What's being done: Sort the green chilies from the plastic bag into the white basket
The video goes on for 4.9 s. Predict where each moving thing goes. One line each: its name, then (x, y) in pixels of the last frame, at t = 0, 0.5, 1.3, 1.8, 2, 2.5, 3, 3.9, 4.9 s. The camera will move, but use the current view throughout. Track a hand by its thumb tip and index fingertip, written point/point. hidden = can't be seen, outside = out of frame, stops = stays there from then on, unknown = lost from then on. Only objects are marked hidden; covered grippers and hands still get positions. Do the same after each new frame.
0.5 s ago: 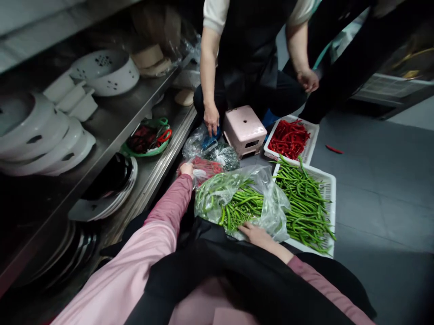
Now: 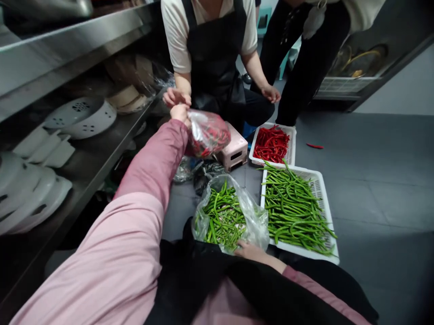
clear plastic bag of green chilies: (229, 217) (228, 217) (263, 267) (254, 252) (249, 245) (261, 241) (264, 238) (256, 235) (261, 241)
clear plastic bag of red chilies: (208, 159) (223, 129) stops

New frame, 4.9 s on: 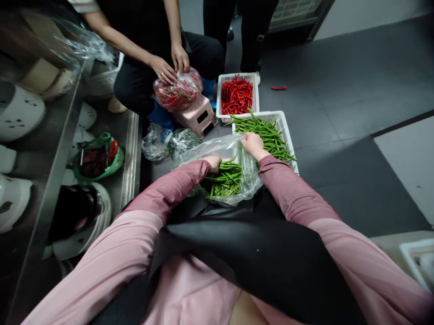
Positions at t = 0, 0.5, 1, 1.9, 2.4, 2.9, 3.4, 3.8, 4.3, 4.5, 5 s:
clear plastic bag of green chilies: (227, 173) (219, 179) (216, 215) stops
bunch of green chilies: (220, 169) (200, 152) (203, 151) (198, 168) (191, 167) (204, 175) (205, 173) (213, 173) (205, 170) (211, 169) (213, 175)
left hand: (216, 174)/(220, 168) (197, 165)/(200, 158) (204, 166)/(205, 157) (194, 157)/(195, 150) (186, 159)/(185, 153) (205, 167)/(205, 157) (206, 163)/(204, 155) (218, 167)/(216, 162) (204, 172)/(209, 158) (211, 166)/(212, 158) (216, 166)/(214, 162)

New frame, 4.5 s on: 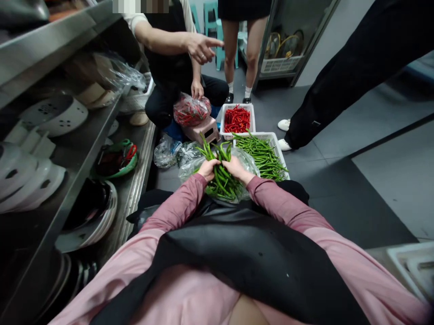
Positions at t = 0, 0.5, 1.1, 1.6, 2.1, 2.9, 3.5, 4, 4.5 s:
bunch of green chilies: (218, 167) (220, 172) (216, 173) (215, 173) (214, 167) (222, 161) (220, 162) (213, 159) (214, 165)
left hand: (219, 164)/(220, 158) (223, 164)/(221, 162) (222, 169)/(225, 164) (219, 170)/(221, 165) (224, 172)/(222, 165) (231, 170)/(228, 161) (227, 161)/(224, 162) (220, 158)/(218, 156) (219, 158)/(216, 156)
right hand: (222, 163)/(220, 162) (219, 167)/(218, 166) (218, 171)/(218, 156) (218, 162)/(213, 155) (221, 160)/(218, 153) (244, 147)/(239, 142) (216, 160)/(220, 163) (236, 157)/(236, 161) (225, 189)/(225, 192)

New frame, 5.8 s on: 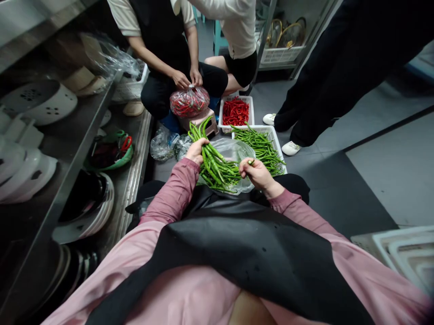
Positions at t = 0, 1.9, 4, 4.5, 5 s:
bunch of green chilies: (209, 155) (212, 156) (200, 147) (200, 149) (203, 149)
left hand: (209, 142)/(206, 142) (210, 142)/(205, 142) (194, 134)/(192, 134) (193, 134)/(191, 134) (197, 134)/(194, 135)
right hand: (241, 163)/(240, 170) (228, 160)/(227, 161) (228, 162)/(228, 165) (224, 164)/(226, 170) (220, 162)/(220, 171)

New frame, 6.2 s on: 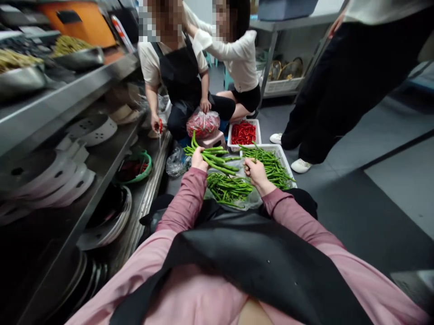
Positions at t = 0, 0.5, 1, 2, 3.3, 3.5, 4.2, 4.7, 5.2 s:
clear plastic bag of green chilies: (231, 186) (231, 186) (231, 186) (231, 186) (231, 186) (229, 183) (226, 177) (228, 183) (229, 178)
bunch of green chilies: (212, 157) (215, 164) (215, 175) (232, 165) hidden hidden hidden hidden hidden
bunch of green chilies: hidden hidden hidden hidden hidden hidden (226, 182) (213, 164) (207, 163)
right hand: (245, 163)/(246, 169) (225, 182)/(224, 183) (226, 194)/(229, 195) (227, 185)/(224, 175) unknown

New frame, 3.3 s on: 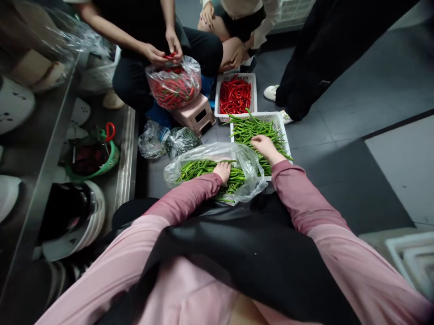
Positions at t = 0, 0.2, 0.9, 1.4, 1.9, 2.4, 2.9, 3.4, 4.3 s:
clear plastic bag of green chilies: (216, 173) (214, 175) (208, 174) (210, 186) (202, 208) stops
bunch of green chilies: hidden hidden (212, 169) (188, 156) (180, 155) (182, 164) (187, 160) (188, 159) (189, 152)
left hand: (225, 184)/(232, 168) (225, 183)/(230, 170) (209, 172)/(211, 166) (196, 160)/(195, 158) (176, 139)/(176, 144) (180, 141)/(179, 147) (186, 140)/(186, 147) (183, 139)/(182, 142) (184, 143)/(184, 145)

